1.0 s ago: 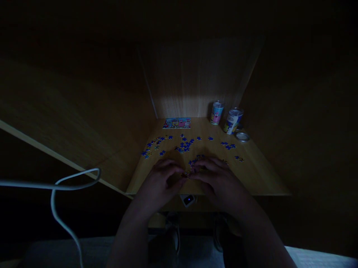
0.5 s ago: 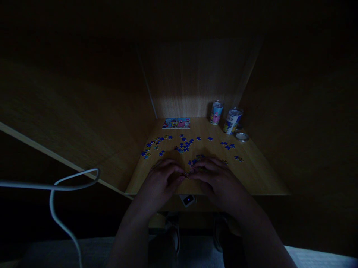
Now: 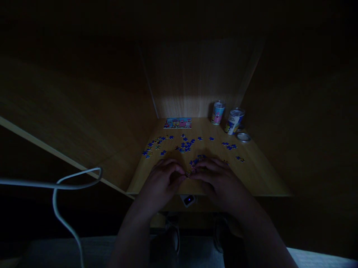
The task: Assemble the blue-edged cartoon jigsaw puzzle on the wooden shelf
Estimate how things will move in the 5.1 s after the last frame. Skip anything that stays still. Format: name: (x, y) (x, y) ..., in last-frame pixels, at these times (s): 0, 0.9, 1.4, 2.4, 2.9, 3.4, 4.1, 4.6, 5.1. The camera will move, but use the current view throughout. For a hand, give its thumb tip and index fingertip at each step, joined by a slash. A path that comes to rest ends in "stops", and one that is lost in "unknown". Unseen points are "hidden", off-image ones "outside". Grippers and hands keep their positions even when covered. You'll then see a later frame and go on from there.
left hand: (183, 177)/(185, 177) (184, 176)/(186, 176) (186, 183)/(187, 180) (185, 179)/(186, 178) (185, 178)/(186, 176) stops

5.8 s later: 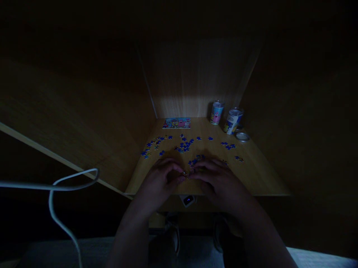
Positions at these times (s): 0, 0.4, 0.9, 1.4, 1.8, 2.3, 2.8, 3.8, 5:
left hand: (183, 177)/(184, 175) (185, 177)/(185, 176) (184, 177)/(185, 176) (183, 176)/(184, 176) (183, 176)/(184, 174) (179, 170)/(179, 170) (168, 164)/(174, 162) (182, 167)/(182, 153) (181, 168)/(182, 169)
right hand: (201, 181)/(187, 178) (201, 181)/(187, 178) (201, 181)/(186, 177) (201, 181)/(188, 179) (200, 181)/(187, 179) (201, 181)/(189, 178) (207, 172)/(194, 167) (221, 162)/(216, 159) (217, 163)/(216, 163)

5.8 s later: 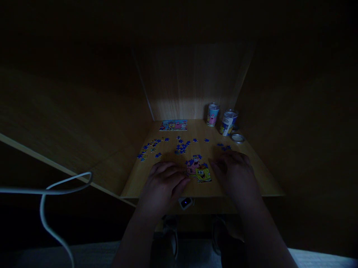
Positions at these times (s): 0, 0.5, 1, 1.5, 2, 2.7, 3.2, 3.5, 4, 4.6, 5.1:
pink and white puzzle piece: hidden hidden hidden hidden (226, 162) (217, 165) (209, 167) (204, 169) (206, 166) (228, 171) hidden
left hand: (188, 179)/(189, 179) (187, 179)/(188, 179) (187, 180)/(183, 185) (179, 183)/(169, 203) (183, 181)/(175, 196) (182, 183)/(174, 199) (182, 182)/(174, 197) (182, 182)/(174, 198) (181, 182)/(173, 198) (176, 175)/(173, 189) (149, 168)/(152, 168)
right hand: (213, 162)/(217, 163) (216, 162)/(218, 162) (219, 161)/(218, 161) (230, 166)/(223, 158) (260, 169)/(253, 163) (225, 164)/(229, 167) (220, 166)/(216, 163) (206, 172)/(207, 173) (208, 168)/(206, 167) (233, 171)/(227, 170) (236, 168)/(231, 166)

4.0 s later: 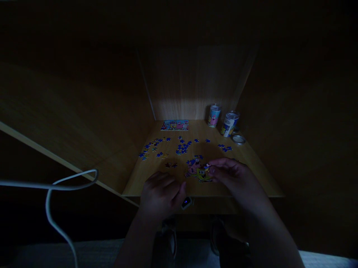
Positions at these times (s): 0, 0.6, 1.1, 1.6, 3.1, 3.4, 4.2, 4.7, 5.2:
pink and white puzzle piece: (208, 166) (228, 171) hidden hidden hidden hidden hidden (234, 171) (234, 171)
left hand: (183, 181)/(175, 197) (178, 174)/(174, 188) (151, 167)/(154, 167) (152, 168)/(157, 166) (164, 170)/(167, 166) (166, 171)/(166, 170) stops
right hand: (210, 168)/(208, 167) (234, 172)/(227, 170) (237, 169)/(231, 167) (232, 161)/(229, 157) (226, 160)/(227, 159) (226, 161)/(226, 159) (229, 160)/(229, 155) (251, 167)/(245, 163) (238, 161)/(240, 163)

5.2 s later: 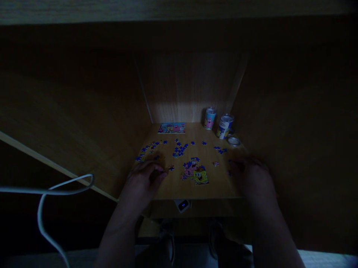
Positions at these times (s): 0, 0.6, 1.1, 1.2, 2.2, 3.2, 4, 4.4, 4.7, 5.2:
left hand: (163, 173)/(162, 173) (162, 174)/(162, 175) (162, 174)/(162, 176) (163, 174)/(163, 176) (161, 169)/(151, 159) (152, 171)/(152, 182) (163, 171)/(164, 166) (165, 172)/(165, 166) (165, 172)/(167, 169) (169, 174)/(174, 170)
right hand: (233, 163)/(236, 165) (234, 163)/(236, 165) (217, 160)/(218, 152) (211, 161)/(214, 149) (214, 162)/(216, 153) (213, 161)/(214, 157) (214, 161)/(215, 157) (214, 161)/(214, 158) (213, 161)/(214, 157) (239, 162)/(235, 150)

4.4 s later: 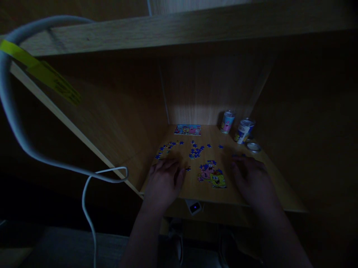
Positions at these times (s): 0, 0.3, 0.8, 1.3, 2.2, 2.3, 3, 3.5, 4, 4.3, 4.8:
blue-backed puzzle piece: (193, 142) (193, 142) (193, 142) (193, 142) (193, 142) (193, 142) (193, 142) hidden hidden hidden (209, 171)
left hand: (183, 170)/(183, 165) (184, 170)/(185, 168) (187, 172)/(192, 169) (189, 173)/(191, 172) (188, 171)/(186, 170) (187, 172)/(187, 170) (185, 169)/(184, 168) (194, 140)/(192, 138) (197, 138)/(195, 133) (197, 139)/(194, 133) (203, 166)/(209, 170)
right hand: (234, 165)/(233, 161) (233, 164)/(232, 161) (261, 167)/(256, 155) (249, 170)/(253, 152) (238, 166)/(244, 159) (238, 166)/(244, 159) (238, 166)/(242, 160) stops

